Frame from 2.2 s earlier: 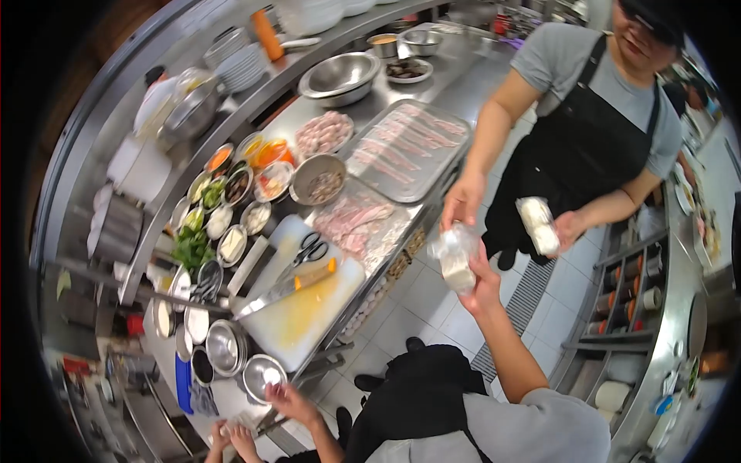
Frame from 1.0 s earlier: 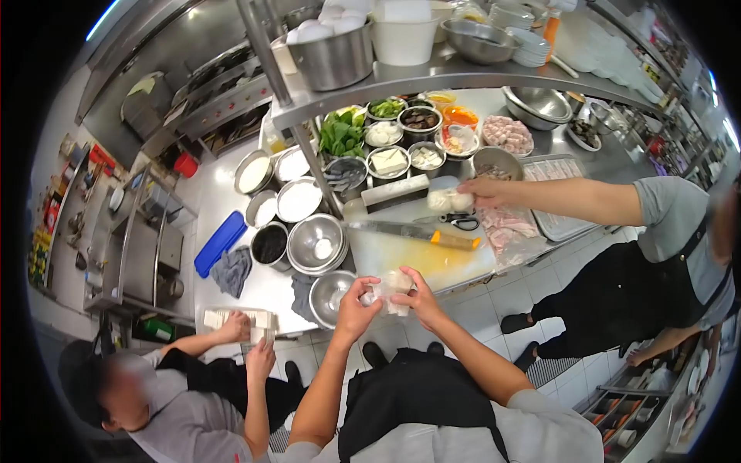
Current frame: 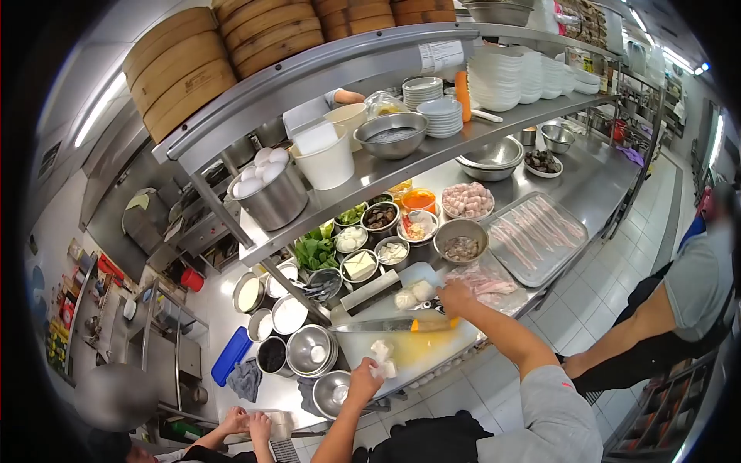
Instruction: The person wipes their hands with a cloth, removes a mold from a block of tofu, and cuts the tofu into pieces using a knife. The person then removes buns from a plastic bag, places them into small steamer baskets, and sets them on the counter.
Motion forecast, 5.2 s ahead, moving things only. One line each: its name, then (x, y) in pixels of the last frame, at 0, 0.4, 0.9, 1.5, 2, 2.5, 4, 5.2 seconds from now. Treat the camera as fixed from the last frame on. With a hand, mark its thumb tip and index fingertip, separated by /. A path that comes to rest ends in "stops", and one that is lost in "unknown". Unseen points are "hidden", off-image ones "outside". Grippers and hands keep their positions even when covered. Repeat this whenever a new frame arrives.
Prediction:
clear plastic tofu bag: (382, 358) (394, 340) (386, 355) (383, 359) (384, 358) (386, 356) (331, 390) (325, 393)
black-handled scissors: (433, 304) (448, 311) (437, 391) (406, 387) (449, 326) (454, 308) stops
left hand: (379, 376)/(374, 365) (389, 349)/(382, 344) (381, 371)/(371, 369) (377, 379)/(369, 378) (362, 376)/(356, 365) (395, 350)/(374, 333) (328, 396)/(319, 395) (292, 394)/(296, 396)
right hand: (450, 311)/(444, 293) (464, 322)/(462, 302) (446, 394)/(431, 398) (400, 389)/(405, 394) (460, 336)/(455, 320) (406, 377)/(408, 350) (345, 390)/(339, 386) (349, 395)/(356, 375)

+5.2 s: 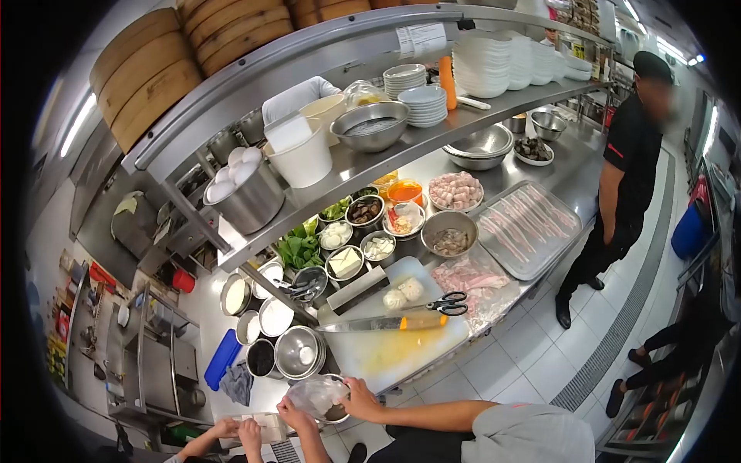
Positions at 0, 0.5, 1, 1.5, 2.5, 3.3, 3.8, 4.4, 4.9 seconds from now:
clear plastic tofu bag: (315, 396) (306, 392) outside outside hidden hidden hidden hidden hidden
small steel bowl: (330, 399) (330, 400) (326, 404) (336, 401) (335, 444) (273, 383) (252, 373) (205, 350) (206, 328)
yellow-handled knife: (387, 323) (387, 323) (387, 323) (387, 323) (387, 323) (387, 323) (369, 323) (388, 324) (388, 324)
left hand: (283, 397)/(287, 399) (274, 400)/(279, 396) outside outside outside (275, 399)/(274, 397) (251, 393)/(246, 388) (212, 370)/(213, 368) (211, 337)/(211, 339)
right hand: (339, 398)/(345, 377) (346, 398)/(349, 378) (350, 397)/(348, 383) (354, 389)/(360, 372) (364, 440)/(369, 422) (348, 376)/(351, 360) (381, 325)/(383, 318) (405, 300)/(391, 286) (400, 320)/(400, 302)

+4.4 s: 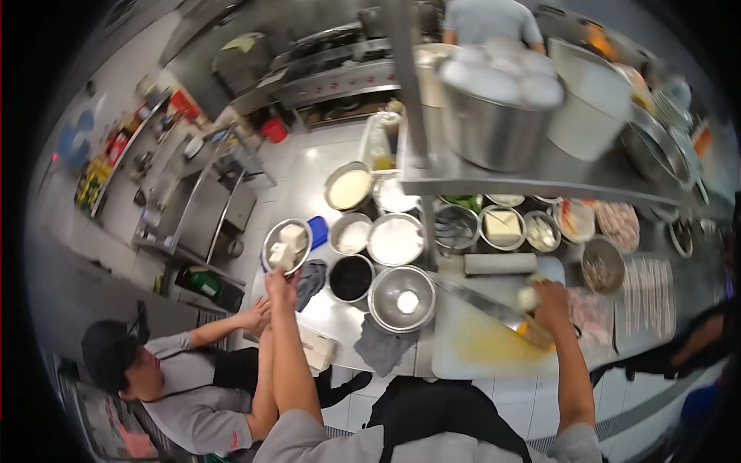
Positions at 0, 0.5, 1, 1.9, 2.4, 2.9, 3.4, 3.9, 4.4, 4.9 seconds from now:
small steel bowl: (286, 245) (293, 207) (310, 186) stops
clear plastic bun bag: (531, 295) (545, 322) (485, 363) hidden hidden hidden (443, 337) (470, 365) (472, 373) (485, 363)
small bamboo steamer basket: hidden hidden hidden hidden hidden (711, 190) (525, 342) (498, 358) stops
left hand: (281, 266)/(282, 261) (292, 217)/(290, 217) (305, 199)/(302, 198) unknown
right hand: (540, 310)/(537, 286) (536, 338)/(546, 319) (471, 374)/(487, 365) unknown

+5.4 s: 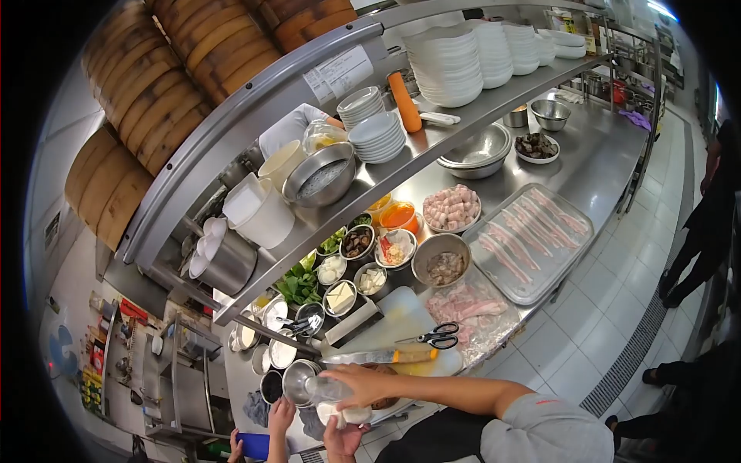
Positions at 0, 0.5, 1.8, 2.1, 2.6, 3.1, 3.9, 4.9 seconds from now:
clear plastic bun bag: (338, 400) (341, 404) (354, 384) (356, 383) (355, 380) (345, 381) hidden hidden
left hand: (329, 417)/(341, 401) (330, 419)/(347, 403) (334, 381)/(340, 378) (330, 376)/(335, 372) (332, 376)/(340, 372) (325, 375)/(333, 369) (360, 391)/(356, 374) (361, 395)/(343, 379)
right hand: (338, 403)/(322, 375) (330, 396)/(328, 391) (360, 366)/(353, 361) (356, 365)/(347, 361) (353, 359)/(344, 357) (341, 363)/(333, 363) (381, 391)/(365, 374) (385, 399)/(368, 380)

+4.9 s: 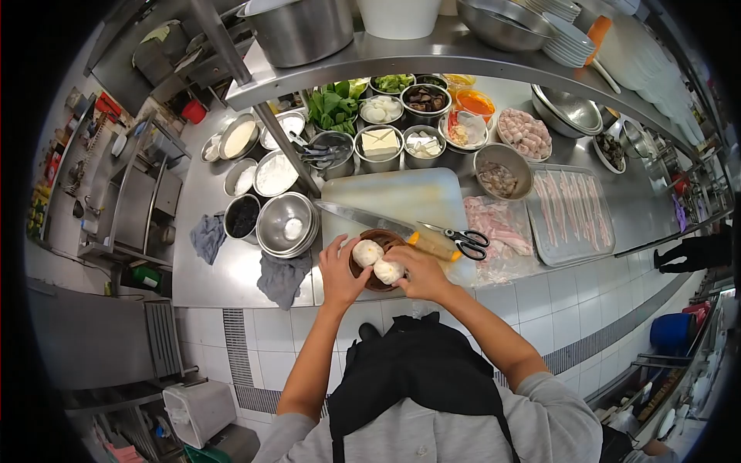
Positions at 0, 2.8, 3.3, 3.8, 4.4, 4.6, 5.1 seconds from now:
white bun: (367, 252) hidden hidden hidden hidden (220, 272) (220, 272)
white bun: (389, 270) hidden hidden hidden hidden (220, 252) (220, 252)
small bamboo steamer basket: hidden hidden hidden (422, 149) (263, 220) (245, 240) (237, 286)

